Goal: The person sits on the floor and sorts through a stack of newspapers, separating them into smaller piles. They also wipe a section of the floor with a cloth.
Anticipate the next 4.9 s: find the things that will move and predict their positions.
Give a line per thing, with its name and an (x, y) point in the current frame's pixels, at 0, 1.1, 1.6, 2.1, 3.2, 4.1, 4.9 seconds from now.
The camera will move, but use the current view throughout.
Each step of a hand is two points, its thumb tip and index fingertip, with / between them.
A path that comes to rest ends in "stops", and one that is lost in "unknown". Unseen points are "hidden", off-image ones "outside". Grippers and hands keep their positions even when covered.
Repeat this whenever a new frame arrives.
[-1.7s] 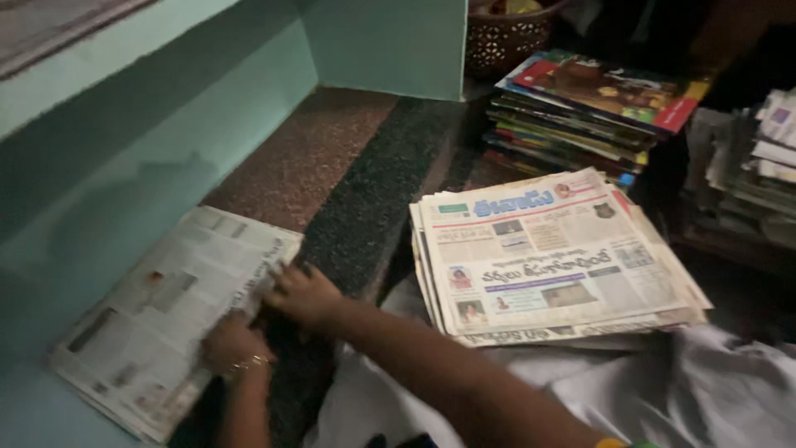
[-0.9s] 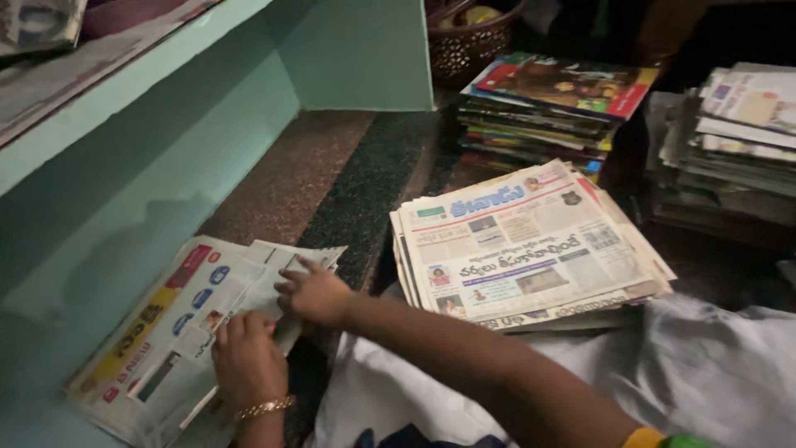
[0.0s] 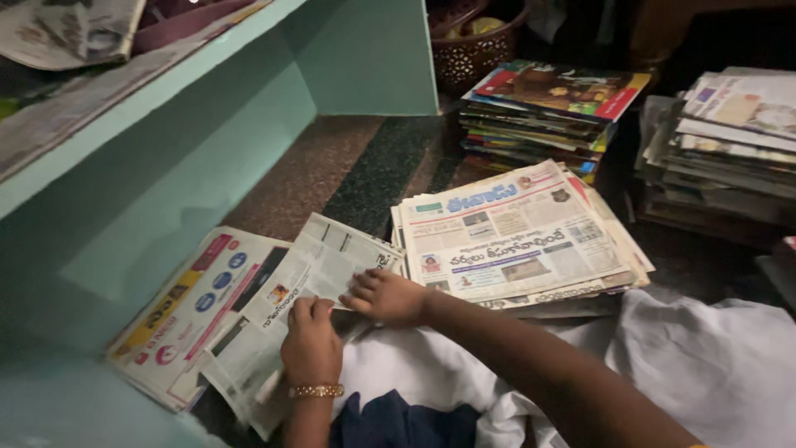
black-and-white text newspaper: (298, 311) (502, 244) (517, 250) (507, 236) (477, 249) hidden hidden
newspaper with yellow and pink masthead: (197, 311) (197, 311) (197, 311) (197, 311) (234, 307) (513, 230) (535, 245)
left hand: (328, 317)/(328, 304) (452, 296)/(458, 280) (484, 315)/(467, 290) (457, 293)/(451, 288) (275, 317)/(273, 308) (486, 294)/(470, 272) (330, 293)/(302, 293)
right hand: (366, 333)/(339, 295) (593, 264)/(558, 265) (574, 294)/(568, 273) (482, 279)/(477, 261) (308, 296)/(288, 290) (568, 283)/(546, 254) (503, 308)/(492, 280)

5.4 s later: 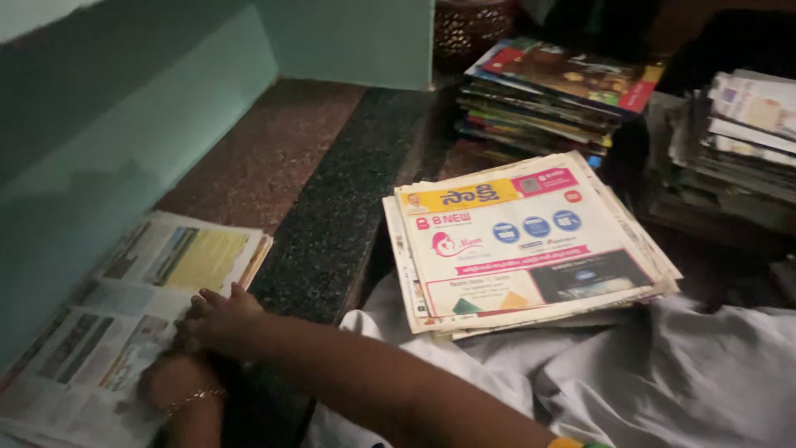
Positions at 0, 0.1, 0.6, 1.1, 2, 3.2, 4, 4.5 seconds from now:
newspaper with yellow text box: (134, 321) (133, 321) (191, 317) (207, 326) (470, 225) (523, 247) (507, 235) (507, 235)
newspaper with orange and blue advert: hidden hidden hidden hidden (190, 354) (190, 354) (214, 285) (303, 257)
left hand: (205, 359)/(168, 345) (226, 358)/(189, 335) (237, 348)/(236, 346) (240, 368)/(232, 377) (342, 322)/(343, 295) (371, 306)/(359, 291) (231, 342)/(236, 334) (268, 336)/(279, 314)
right hand: (247, 365)/(178, 327) (223, 361)/(169, 324) (269, 329)/(252, 315) (313, 329)/(293, 324) (472, 239)/(455, 222) (497, 336)/(498, 303) (303, 287)/(276, 247) (396, 223)/(374, 207)

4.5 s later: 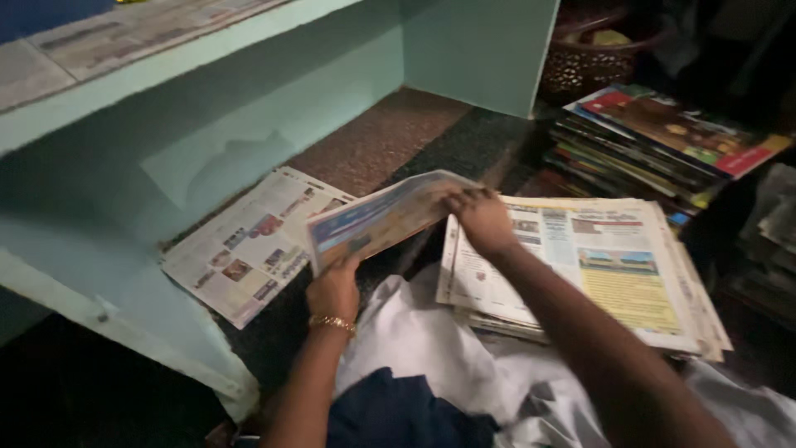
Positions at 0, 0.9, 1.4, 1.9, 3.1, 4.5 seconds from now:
newspaper with orange and blue advert: (386, 221) (577, 279) (579, 265) (579, 265) (579, 265) hidden
newspaper with small colour photos: (255, 243) (255, 243) (255, 243) (274, 235) (391, 241) (588, 280)
left hand: (346, 272)/(357, 259) (494, 323)/(496, 307) (488, 307)/(485, 278) (319, 285)/(280, 274) (351, 286)/(352, 264) (355, 307)/(319, 288)
right hand: (465, 216)/(450, 200) (688, 358)/(648, 321) (606, 320)/(597, 311) (363, 295)/(325, 249) (439, 221)/(430, 213) (555, 339)/(536, 290)

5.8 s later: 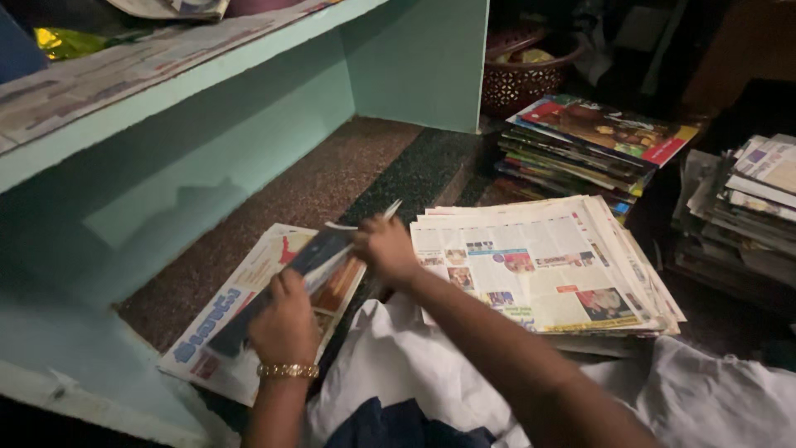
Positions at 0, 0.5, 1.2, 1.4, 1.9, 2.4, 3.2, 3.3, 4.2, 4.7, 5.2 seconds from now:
newspaper with dark blue car advert: (305, 280) (457, 251) (544, 274) (545, 267) (532, 276) hidden hidden hidden hidden hidden hidden
newspaper with blue masthead and orange map advert: (243, 311) (243, 311) (243, 311) (314, 313) (315, 300) (512, 267) (535, 274) (536, 274) (526, 285) (539, 273) (539, 273)
navy blue cloth: (404, 426) (404, 426) (404, 426) (404, 426) (404, 426) (404, 426) (404, 426) (404, 426) (404, 426) (404, 426) outside
left hand: (301, 283)/(291, 283) (405, 303)/(407, 287) (396, 325)/(348, 291) (368, 336)/(327, 314) (355, 292)/(353, 301) (476, 318)/(492, 293) (481, 314)/(454, 276) (479, 312)/(435, 277) (442, 272)/(457, 281) (428, 349)/(409, 329) outside
right hand: (354, 258)/(351, 242) (501, 243)/(510, 240) (578, 346)/(595, 320) (572, 341)/(575, 315) (458, 314)/(445, 258) (566, 313)/(525, 291) (579, 337)/(564, 304) (592, 316)/(587, 285) (608, 258)/(649, 235) (566, 280)/(568, 254) (422, 373)/(405, 353)

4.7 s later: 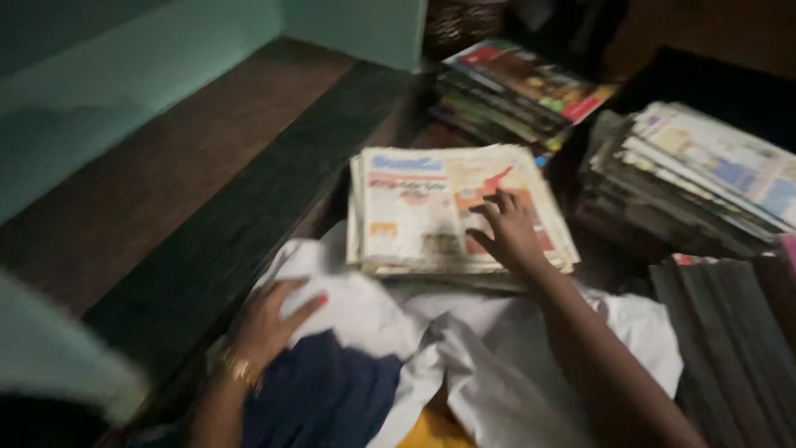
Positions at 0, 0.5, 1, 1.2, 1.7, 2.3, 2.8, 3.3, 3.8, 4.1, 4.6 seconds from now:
navy blue cloth: (323, 392) outside outside outside outside (115, 312) (117, 248) (115, 223) (153, 236) (172, 242) (173, 217)
left hand: (321, 304)/(306, 282) outside outside outside outside (151, 339)/(121, 333) (150, 271)/(125, 268) (144, 247)/(121, 244) (185, 266)/(162, 258) (210, 276)/(186, 266) (206, 248)/(183, 235)
right hand: (470, 232)/(473, 205) (285, 342)/(266, 322) (147, 304)/(117, 299) (82, 207)/(85, 196) (76, 212)/(56, 210) (167, 347)/(156, 314) (159, 282)/(146, 260) (149, 255)/(135, 235) (181, 271)/(175, 246) (204, 281)/(198, 253) (205, 252)/(200, 228)

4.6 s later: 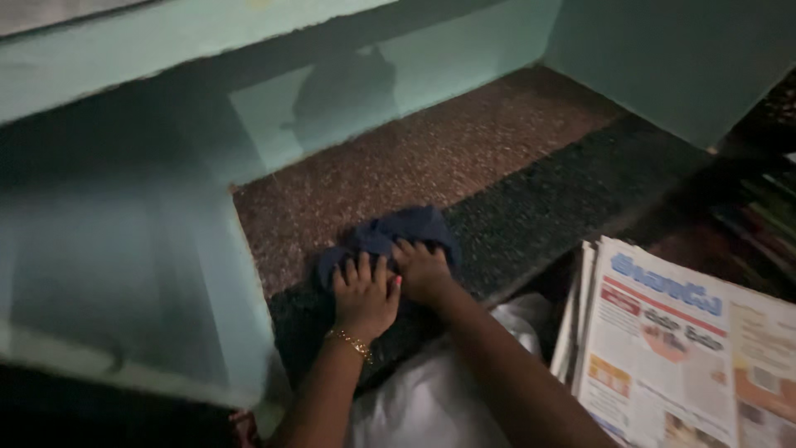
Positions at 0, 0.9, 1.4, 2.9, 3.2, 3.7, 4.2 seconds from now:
navy blue cloth: (388, 246) (406, 191) (395, 230) (229, 194) (218, 197) (271, 181) (364, 158)
left hand: (397, 283)/(380, 255) (413, 213)/(399, 193) (404, 260)/(385, 236) (230, 205)/(170, 175) (230, 189)/(172, 205) (282, 181)/(225, 190) (383, 163)/(332, 155)
right hand: (390, 279)/(394, 246) (406, 216)/(412, 190) (394, 265)/(399, 233) (242, 216)/(240, 196) (240, 215)/(227, 195) (289, 195)/(288, 177) (383, 174)/(378, 147)

